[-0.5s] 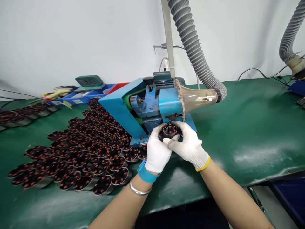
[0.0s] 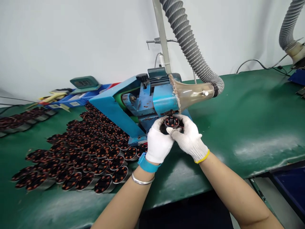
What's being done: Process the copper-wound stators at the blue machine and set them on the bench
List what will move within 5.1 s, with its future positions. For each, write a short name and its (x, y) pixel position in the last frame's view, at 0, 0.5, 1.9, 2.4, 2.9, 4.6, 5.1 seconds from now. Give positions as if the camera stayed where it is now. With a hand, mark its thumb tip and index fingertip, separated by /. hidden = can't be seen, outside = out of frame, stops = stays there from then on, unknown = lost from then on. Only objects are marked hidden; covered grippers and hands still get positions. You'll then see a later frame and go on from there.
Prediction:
copper-wound stator: hidden hidden hidden (61, 192) (158, 149) (175, 180) (182, 160)
right hand: (169, 129)/(172, 117) (169, 128)/(172, 116) (153, 163)/(153, 148) (150, 182)/(141, 158) (163, 159)/(153, 139) (172, 189)/(172, 166) (189, 173)/(195, 152)

